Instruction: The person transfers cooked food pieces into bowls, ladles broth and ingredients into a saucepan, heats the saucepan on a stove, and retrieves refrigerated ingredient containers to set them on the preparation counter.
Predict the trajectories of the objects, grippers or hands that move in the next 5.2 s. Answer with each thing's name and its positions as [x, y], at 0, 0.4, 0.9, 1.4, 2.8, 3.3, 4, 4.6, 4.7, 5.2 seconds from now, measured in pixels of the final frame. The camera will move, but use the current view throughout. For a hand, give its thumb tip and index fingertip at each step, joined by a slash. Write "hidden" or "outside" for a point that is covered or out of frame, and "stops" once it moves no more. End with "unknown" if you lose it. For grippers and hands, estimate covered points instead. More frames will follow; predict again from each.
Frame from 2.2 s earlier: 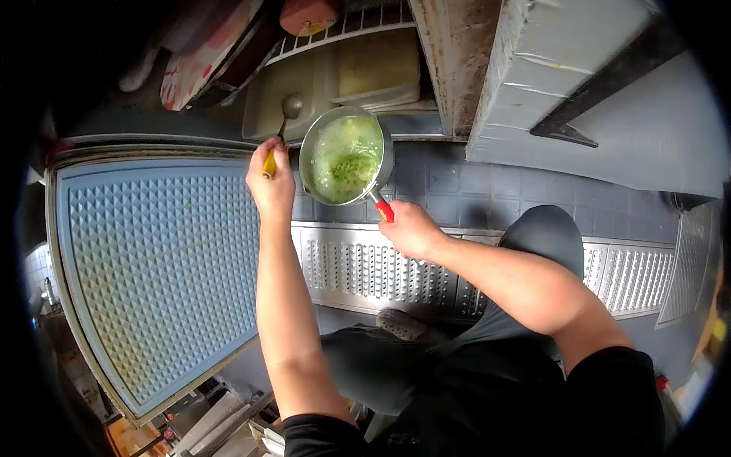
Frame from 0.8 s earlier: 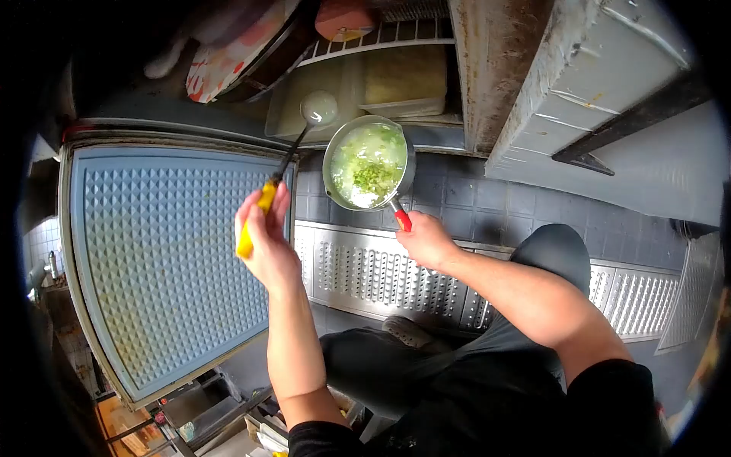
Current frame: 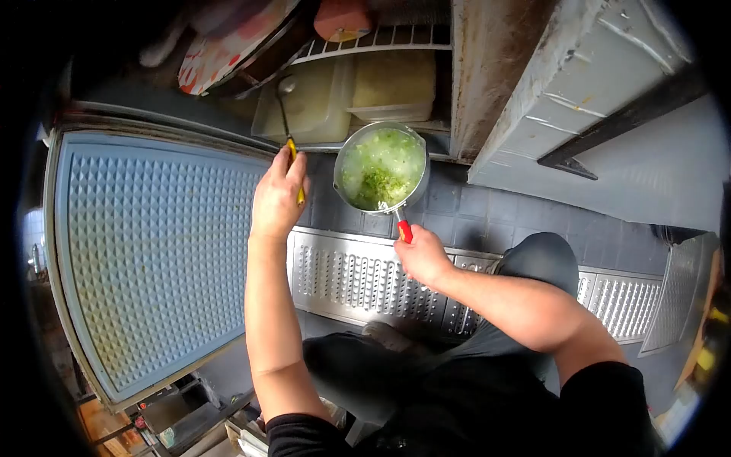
steel saucepan with red handle: [382, 168] [410, 159] [395, 156] [396, 154] [393, 157] [395, 156] [349, 168] [339, 214] [333, 226] hidden
ladle with yellow handle: [288, 135] [383, 111] [347, 108] [369, 193] [339, 113] [315, 155] hidden hidden hidden hidden
left hand: [301, 173]/[300, 153] [394, 144]/[402, 125] [313, 111]/[330, 106] [355, 245]/[364, 227] [310, 120]/[322, 114] [267, 191]/[284, 177] [331, 267]/[332, 229] [296, 335]/[261, 329] [308, 362]/[274, 354] unknown
right hand: [400, 243]/[402, 245] [405, 231]/[407, 233] [401, 228]/[404, 232] [401, 230]/[404, 235] [397, 231]/[400, 232] [401, 229]/[404, 232] [382, 248]/[378, 242] [375, 322]/[383, 321] [372, 354]/[384, 353] unknown

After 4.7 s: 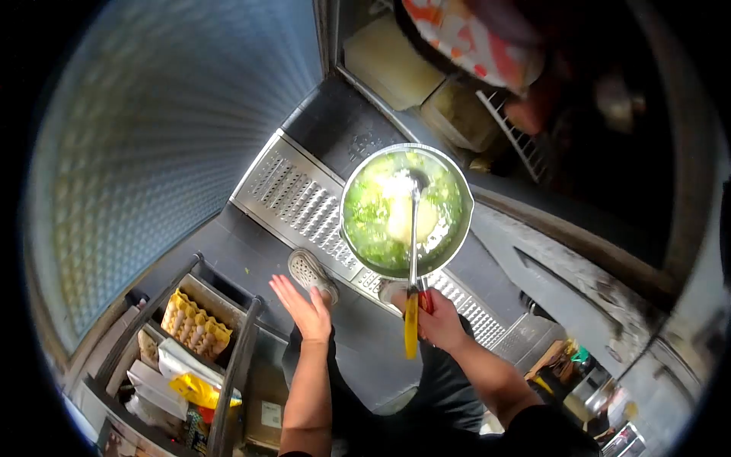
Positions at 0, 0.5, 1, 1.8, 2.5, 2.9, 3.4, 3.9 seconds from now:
steel saucepan with red handle: [407, 211] [538, 386] hidden hidden hidden hidden hidden hidden
lower fridge door with blue lining: [154, 143] [160, 113] hidden hidden hidden hidden hidden hidden
right hand: [410, 306]/[411, 306] outside unknown

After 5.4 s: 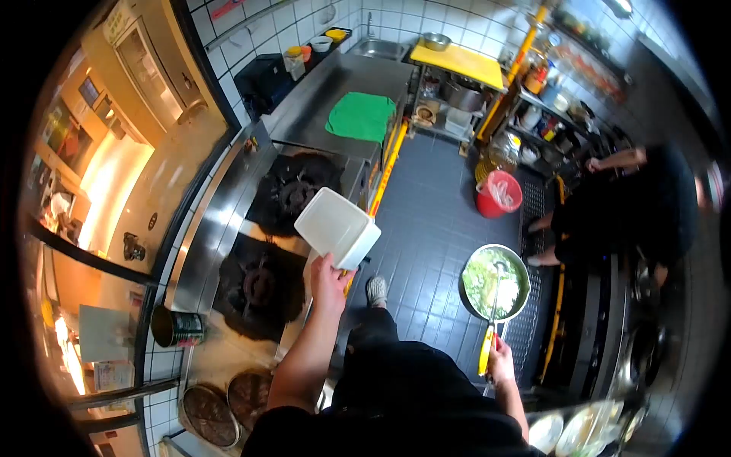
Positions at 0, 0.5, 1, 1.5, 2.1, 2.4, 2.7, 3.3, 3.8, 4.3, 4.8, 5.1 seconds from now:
steel saucepan with red handle: [495, 283] [487, 156] [431, 86] [333, 122] [289, 178] [284, 174] [288, 163] [287, 177] [286, 175] [286, 182] stops
empty white plastic tub: [337, 228] [324, 124] [311, 105] stops
pink gas lighter: [228, 7] [228, 7] [228, 7] [228, 7] [228, 7] [228, 7] [228, 7] [228, 5] [261, 23] [298, 46] [342, 135] [338, 148]
black gas valve handle: hidden [363, 229] [363, 229] [363, 229] hidden hidden hidden hidden hidden hidden [358, 244] [360, 246]
left hand: [329, 254]/[330, 250] [323, 122]/[323, 127] [354, 152]/[341, 155] [386, 126]/[377, 110] [342, 147]/[327, 144] [341, 131]/[323, 128] [342, 130]/[324, 134] [321, 152]/[332, 150] [323, 154]/[332, 154] [349, 189]/[350, 200] [353, 218]/[350, 228] [351, 226]/[352, 231]
right hand: [488, 343]/[484, 343] [494, 207]/[489, 206] [465, 112]/[462, 113] [382, 117]/[382, 121] [330, 157]/[338, 160] [331, 161]/[327, 167] [296, 42]/[289, 37] [231, 2]/[226, 8] outside [296, 38]/[289, 45] [340, 131]/[347, 135] [337, 145]/[345, 147]

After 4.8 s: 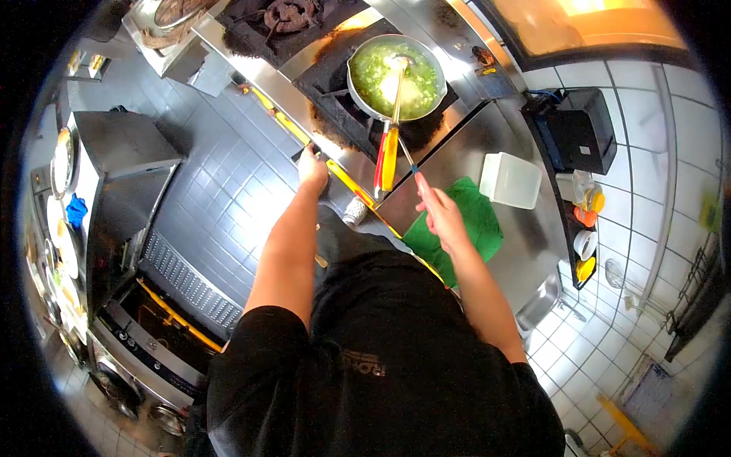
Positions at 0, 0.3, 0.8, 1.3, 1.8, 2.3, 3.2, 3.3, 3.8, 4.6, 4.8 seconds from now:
pink gas lighter: [424, 189] [410, 175] [411, 184] [413, 185] [425, 196] [651, 185] [704, 172] stops
left hand: [320, 155]/[311, 146] [315, 149]/[312, 148] stops
right hand: [427, 188]/[420, 196] [410, 173]/[405, 186] [403, 179]/[399, 183] [406, 183]/[403, 183] [422, 199]/[431, 193] [649, 191]/[668, 189] [670, 186]/[685, 188] [601, 196]/[616, 192] [457, 280]/[471, 264] [472, 270]/[482, 259] [472, 272]/[482, 260]

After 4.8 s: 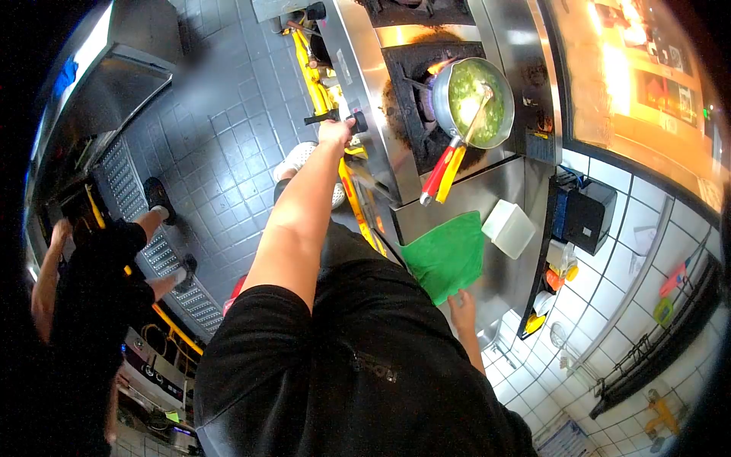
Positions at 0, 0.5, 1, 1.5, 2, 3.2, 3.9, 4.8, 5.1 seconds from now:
black gas valve handle: [326, 118] [327, 117] [335, 135] [335, 135] [335, 135] [335, 135] hidden hidden hidden
green cloth: [447, 256] [447, 256] [447, 256] [447, 256] [436, 254] [447, 213] [447, 213] hidden hidden
left hand: [353, 120]/[345, 126] [354, 118]/[345, 124] [276, 197]/[268, 202] [276, 212]/[265, 200] [268, 252]/[255, 235] [174, 208]/[167, 200] [157, 54]/[153, 50] unknown
right hand: [449, 298]/[460, 290] [450, 293]/[462, 284] [466, 252]/[473, 250] [502, 241]/[516, 236] [450, 269]/[457, 263] [337, 233]/[351, 221] [244, 1]/outside unknown

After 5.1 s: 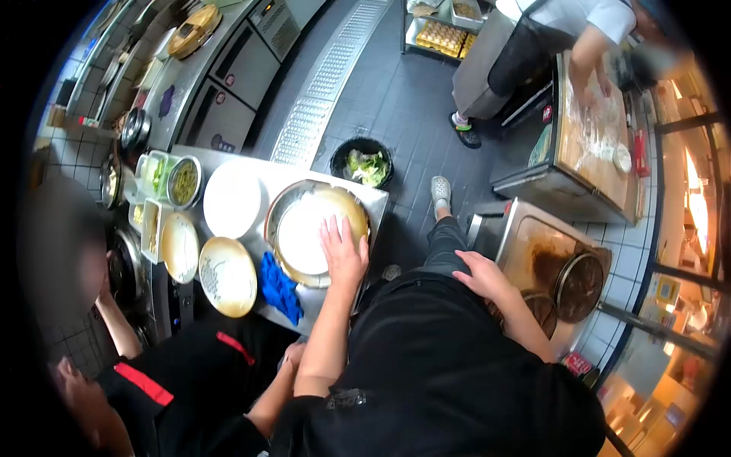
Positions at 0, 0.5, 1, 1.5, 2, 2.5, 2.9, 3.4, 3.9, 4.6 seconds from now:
left hand: [362, 238]/[344, 217] [400, 121]/[378, 105] [368, 88]/[366, 101] [323, 29]/[317, 34] [305, 41]/[299, 49] outside outside outside outside unknown
right hand: [457, 274]/[459, 250] [492, 73]/[487, 57] [436, 34]/[431, 27] outside outside outside outside outside outside outside

